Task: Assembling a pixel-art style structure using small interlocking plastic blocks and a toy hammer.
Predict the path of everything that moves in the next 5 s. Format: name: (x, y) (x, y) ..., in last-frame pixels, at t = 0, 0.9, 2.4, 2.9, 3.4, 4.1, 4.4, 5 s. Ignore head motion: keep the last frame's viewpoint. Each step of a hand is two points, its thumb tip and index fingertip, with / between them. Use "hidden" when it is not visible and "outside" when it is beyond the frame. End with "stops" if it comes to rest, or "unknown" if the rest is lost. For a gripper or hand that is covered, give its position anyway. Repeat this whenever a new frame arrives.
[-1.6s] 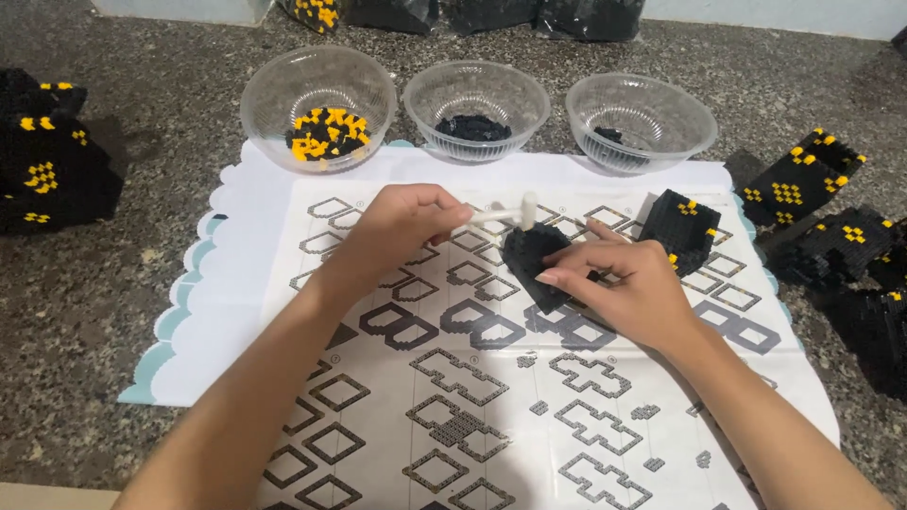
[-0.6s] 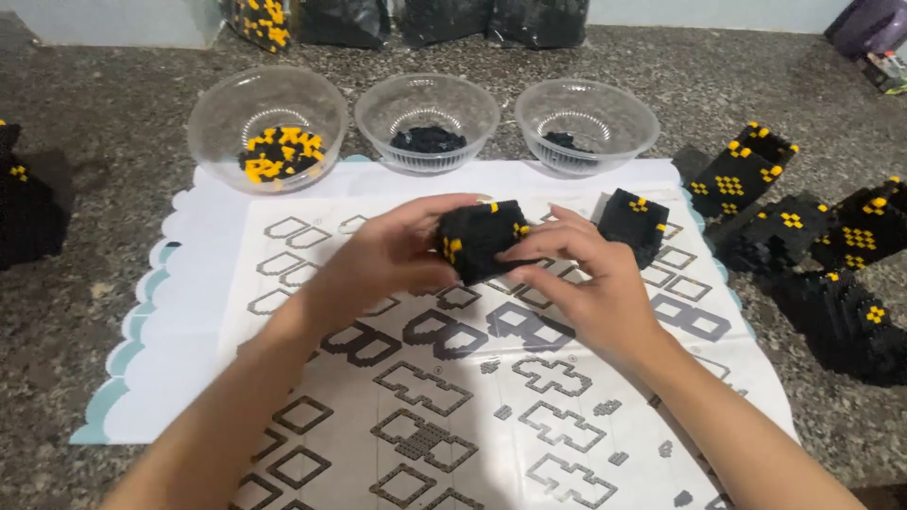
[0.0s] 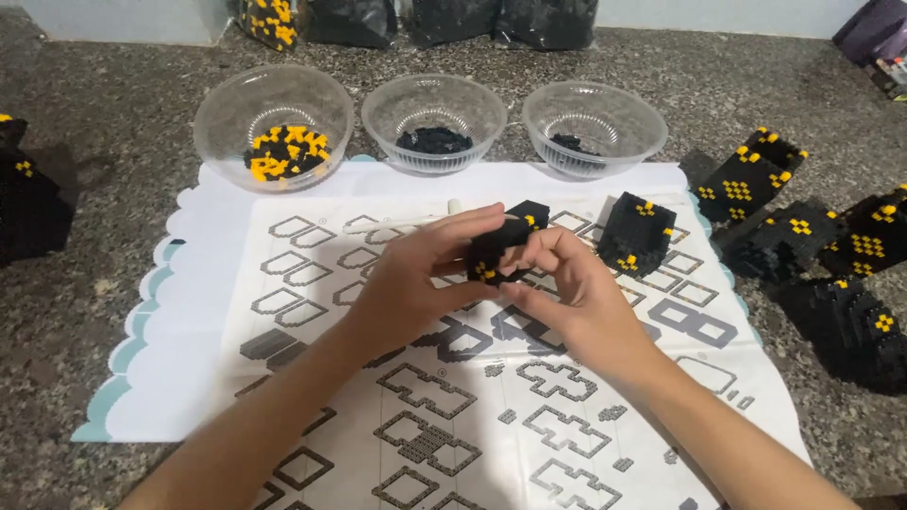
small white toy hammer: (425, 217) (425, 217) (425, 217) (416, 204) (478, 237) (480, 250) (467, 237) (448, 201)
black and yellow arch-shaped block piece: (505, 244) (513, 242) (531, 248) (518, 264) (525, 276) (522, 268) (524, 261) (520, 259)
left hand: (494, 298)/(502, 220) (499, 300)/(501, 227) (490, 266)/(496, 241) (369, 224)/(402, 206) (464, 241)/(471, 237) (464, 252)/(471, 256) (452, 235)/(456, 248) (428, 210)/(439, 207)
right hand: (507, 298)/(517, 264) (518, 301)/(547, 276) (528, 312)/(539, 180) (522, 326)/(520, 192) (516, 334)/(517, 205) (520, 310)/(506, 208) (525, 307)/(537, 186) (537, 289)/(519, 211)

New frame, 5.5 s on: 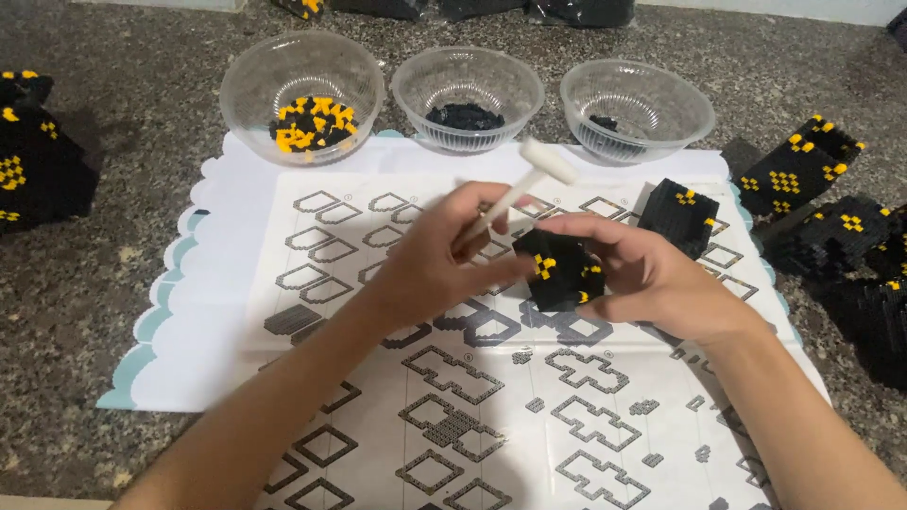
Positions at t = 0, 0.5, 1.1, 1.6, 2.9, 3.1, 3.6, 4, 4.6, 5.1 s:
small white toy hammer: (516, 191) (512, 188) (515, 182) (479, 180) (486, 180) (472, 182) stops
black and yellow arch-shaped block piece: (560, 271) (555, 241) (557, 240) (546, 243) (559, 246) (559, 246) (566, 252) (566, 238) (562, 268) (518, 253)
left hand: (527, 268)/(522, 228) (528, 268)/(516, 197) (532, 285)/(516, 194) (458, 195)/(476, 164) (458, 197)/(477, 168) (440, 194)/(461, 176) (517, 281)/(550, 257) (509, 241)/(510, 253) (513, 249)/(510, 253) (486, 238)/(516, 237)
right hand: (579, 314)/(538, 233) (573, 289)/(569, 177) (582, 283)/(574, 179) (557, 284)/(558, 199) (612, 297)/(601, 212) (672, 331)/(665, 216) (585, 160)/(605, 35) unknown

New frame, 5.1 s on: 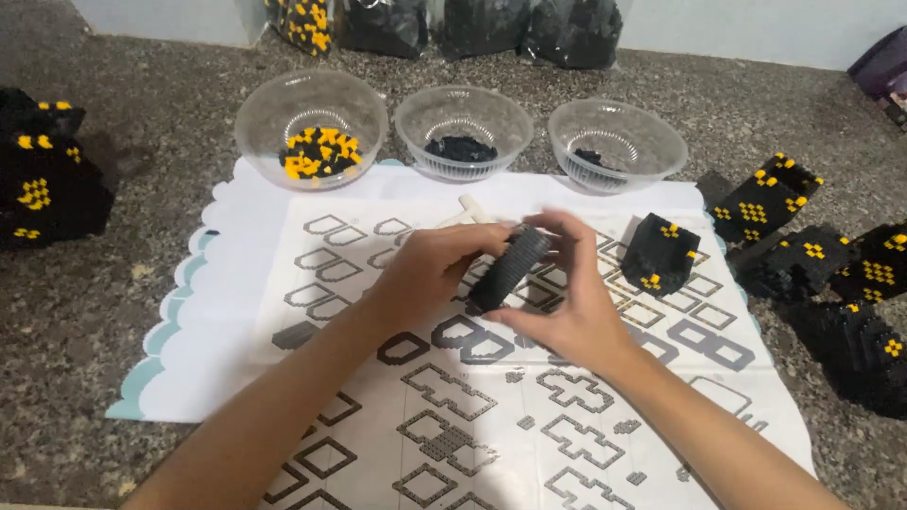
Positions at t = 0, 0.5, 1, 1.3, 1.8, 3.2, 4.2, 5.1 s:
small white toy hammer: (459, 215) (449, 226) (525, 256) (538, 264) (535, 268) (312, 262) stops
black and yellow arch-shaped block piece: (507, 269) (541, 269) (523, 276) (524, 270) (524, 269) (468, 256) (416, 243) (414, 242)
black and yellow arch-shaped block piece: (659, 254) (659, 254) (659, 254) (659, 254) (659, 254) (698, 233) (558, 252) (561, 246)
left hand: (478, 257)/(506, 256) (436, 226)/(441, 210) (499, 257)/(520, 240) (503, 275)/(522, 267) (502, 278)/(518, 267) (474, 303)/(474, 255) (427, 294)/(434, 231) (506, 259)/(524, 224)
right hand: (489, 316)/(538, 206) (527, 294)/(566, 261) (519, 307)/(539, 240) (527, 313)/(524, 233) (524, 311)/(526, 232) (589, 247)/(601, 217) (545, 299)/(544, 225) (550, 299)/(578, 206)

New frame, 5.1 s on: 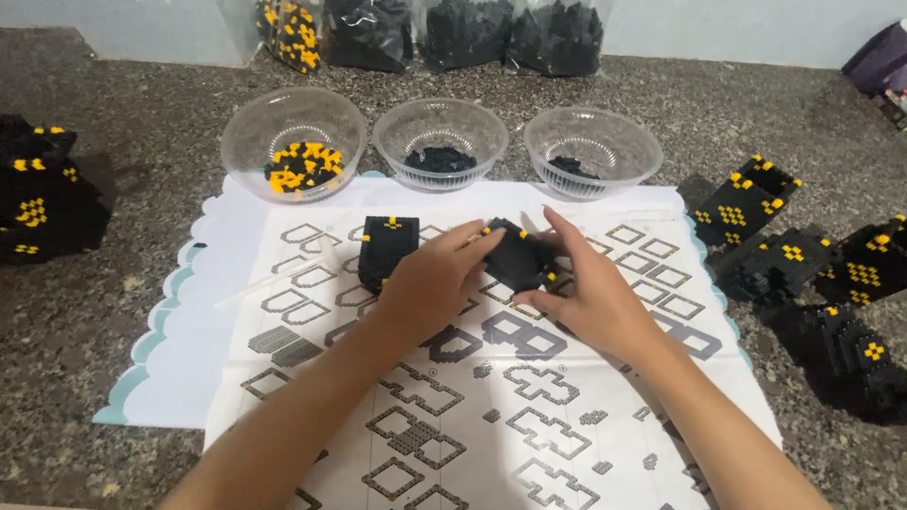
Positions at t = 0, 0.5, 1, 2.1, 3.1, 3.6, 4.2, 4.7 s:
black and yellow arch-shaped block piece: (517, 255) (487, 271) (508, 283) (505, 284) (501, 283) (502, 285) (493, 289) (502, 277)
left hand: (479, 268)/(497, 234) (504, 297)/(478, 218) (521, 305)/(509, 242) (509, 312)/(518, 244) (507, 312)/(515, 243) (506, 312)/(515, 244) (477, 305)/(484, 225) (259, 291)/(265, 254)
right hand: (518, 307)/(545, 215) (507, 326)/(527, 222) (521, 312)/(520, 227) (522, 323)/(515, 231) (530, 315)/(514, 243) (526, 315)/(510, 245) (526, 311)/(513, 254) (532, 303)/(528, 239)

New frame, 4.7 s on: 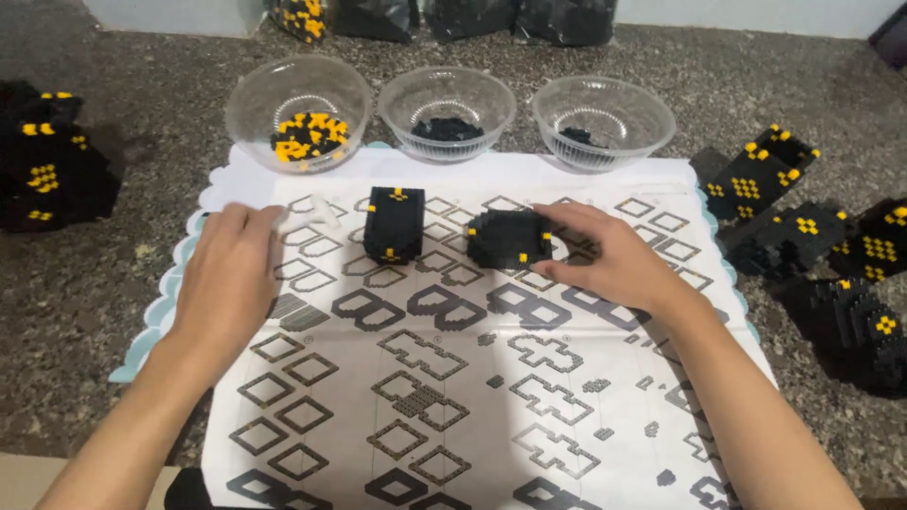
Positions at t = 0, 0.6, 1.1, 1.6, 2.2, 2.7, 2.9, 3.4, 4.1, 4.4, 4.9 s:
small white toy hammer: (298, 220) (482, 239) (408, 157) (486, 254) (493, 250) (514, 252) (517, 258) (485, 211) (485, 249) (492, 246) (472, 230)
left hand: (268, 254)/(273, 218) (450, 257)/(459, 245) (378, 165)/(389, 205) (440, 275)/(445, 283) (468, 273)/(467, 275) (474, 283)/(476, 285) (489, 277)/(482, 285) (475, 227)/(483, 249) (459, 269)/(461, 267) (466, 269)/(470, 259) (450, 244)/(449, 252)
right hand: (538, 269)/(535, 206) (540, 270)/(534, 205) (540, 272)/(537, 205) (539, 270)/(537, 206) (537, 270)/(536, 207) (536, 271)/(536, 207) (533, 269)/(537, 205) (518, 269)/(545, 201) (528, 262)/(524, 235) stops

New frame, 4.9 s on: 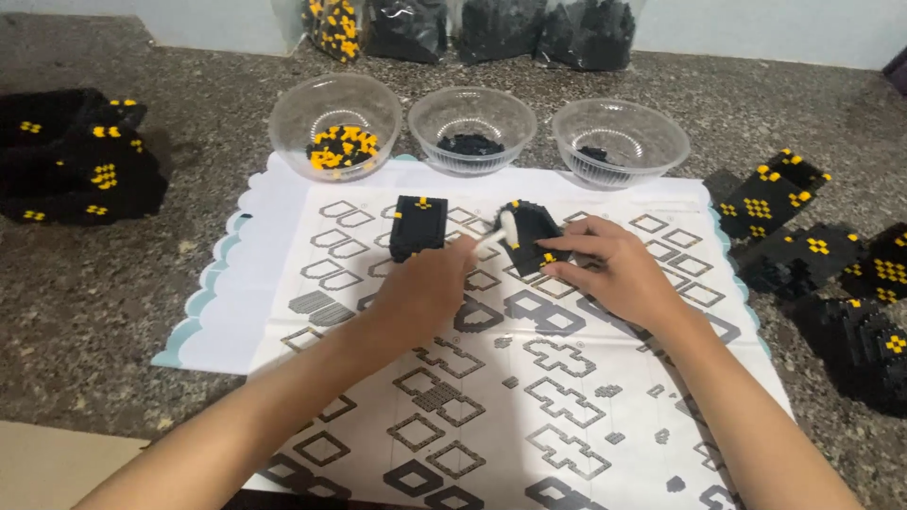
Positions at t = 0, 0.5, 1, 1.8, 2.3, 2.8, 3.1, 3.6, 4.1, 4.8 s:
small white toy hammer: (490, 238) (510, 252) (514, 252) (530, 255) (513, 235) (525, 249) (544, 236) (550, 253) (564, 250) (585, 240)
black and yellow arch-shaped block piece: (530, 237) (529, 238) (527, 239) (522, 236) (574, 241) (577, 243) (573, 243) (566, 244) stops
left hand: (469, 250)/(468, 259) (478, 279)/(477, 279) (487, 281)/(483, 279) (498, 276)/(495, 282) (492, 250)/(494, 252) (506, 260)/(500, 264) (512, 260)/(502, 265) (523, 268)/(516, 277) (530, 274)/(519, 274) (548, 259)/(542, 257)
right hand: (547, 270)/(543, 243) (550, 273)/(548, 236) (548, 278)/(547, 242) (551, 279)/(544, 247) (552, 273)/(555, 248) (577, 278)/(571, 238) (571, 276)/(566, 233) (578, 283)/(566, 224) (569, 281)/(565, 217) (566, 280)/(569, 198)

